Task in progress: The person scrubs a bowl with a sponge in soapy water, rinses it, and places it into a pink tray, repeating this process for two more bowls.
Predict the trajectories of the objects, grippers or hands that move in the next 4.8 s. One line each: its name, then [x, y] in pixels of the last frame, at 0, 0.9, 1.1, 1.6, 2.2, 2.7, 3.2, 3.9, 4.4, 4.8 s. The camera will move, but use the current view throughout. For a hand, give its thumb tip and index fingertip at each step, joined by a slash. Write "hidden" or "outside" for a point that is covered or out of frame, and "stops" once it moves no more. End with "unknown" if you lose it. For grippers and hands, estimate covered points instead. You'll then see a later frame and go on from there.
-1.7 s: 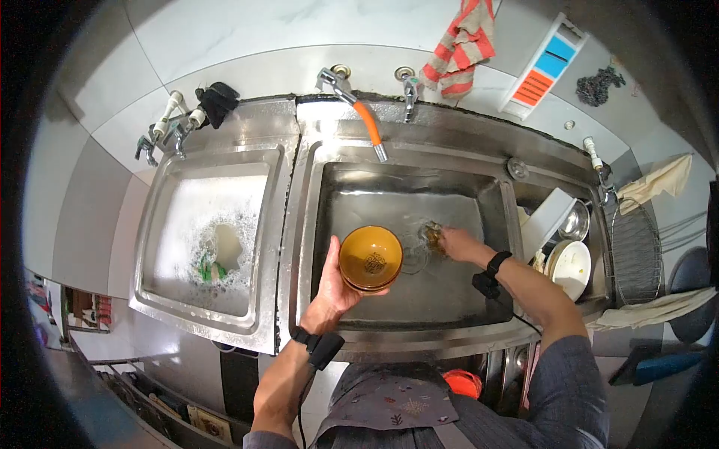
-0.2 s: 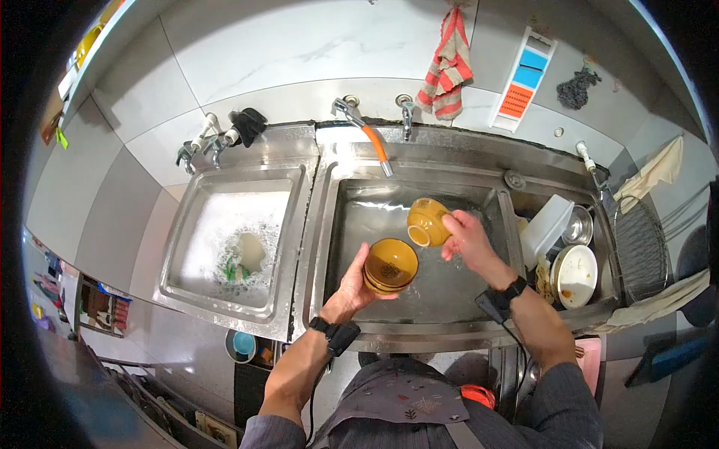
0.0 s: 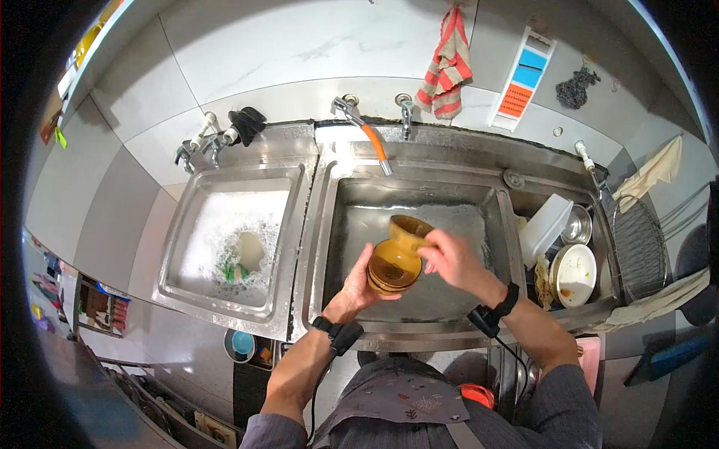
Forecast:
stack of yellow bowls: [393, 268] [393, 262] [392, 262] [398, 260] [401, 269] [384, 262] [376, 263] [373, 276] [374, 272] [376, 268]
yellow bowl: [410, 233] [407, 256] [408, 257] [417, 258] [405, 263] [383, 259] [375, 261] [373, 274] [374, 270] [375, 266]
left hand: [368, 244]/[397, 252] [382, 253]/[382, 245] [385, 255]/[382, 244] [403, 264]/[385, 244] [387, 263]/[393, 254] [368, 263]/[388, 254] [361, 264]/[380, 255] [356, 264]/[370, 257] unknown
right hand: [423, 250]/[428, 247] [418, 269]/[419, 264] [421, 268]/[420, 263] [424, 269]/[423, 270] [430, 276]/[424, 275] [463, 246]/[467, 247] [445, 188]/[434, 182] [424, 159]/[379, 166] [408, 154]/[380, 162] [433, 129]/[384, 133]

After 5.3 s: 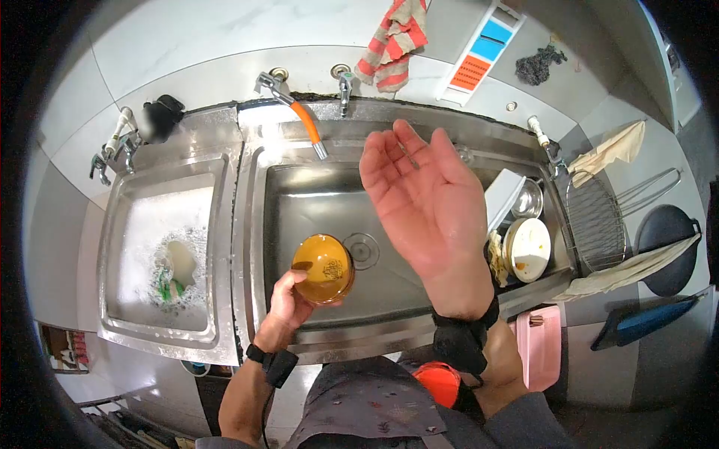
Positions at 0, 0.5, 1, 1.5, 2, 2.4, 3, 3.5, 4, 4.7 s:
stack of yellow bowls: [322, 269] [322, 272] [345, 277] [396, 283] [460, 272] [511, 266] [492, 257] [484, 260] [515, 257] [571, 335]
yellow bowl: [321, 267] [321, 270] [347, 274] [400, 279] [468, 276] [512, 272] [500, 263] [500, 264] [524, 263] [572, 341]
left hand: [303, 273]/[324, 260] [302, 276]/[320, 262] [314, 262]/[337, 258] [368, 264]/[378, 259] [478, 251]/[461, 244] [535, 251]/[517, 237] [520, 247]/[499, 228] [509, 247]/[493, 230] [530, 243]/[518, 230] [576, 304]/[574, 292]
right hand: [441, 132]/[402, 131] [387, 192]/[393, 190] [359, 263]/[358, 245] [410, 281]/[399, 267] [461, 269]/[446, 272] [499, 258]/[488, 255] [484, 254]/[469, 252] [482, 256]/[469, 253] [511, 257]/[496, 247] [571, 339]/[567, 334]

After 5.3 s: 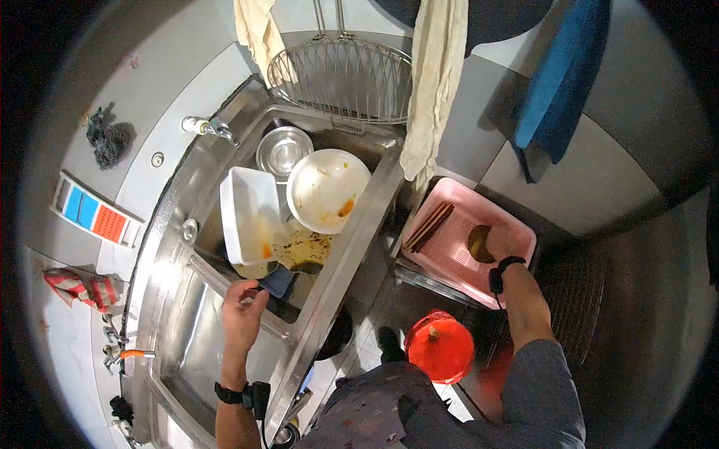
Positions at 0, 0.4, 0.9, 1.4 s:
stack of yellow bowls: [482, 244] [483, 240] [486, 236] [462, 291]
left hand: [266, 294]/[258, 285] [265, 302]/[255, 292] [258, 342]/[251, 334] [245, 419]/[239, 408]
right hand: [493, 234]/[494, 232] [492, 217]/[488, 220] [493, 214]/[502, 214] [375, 224]/[381, 218]

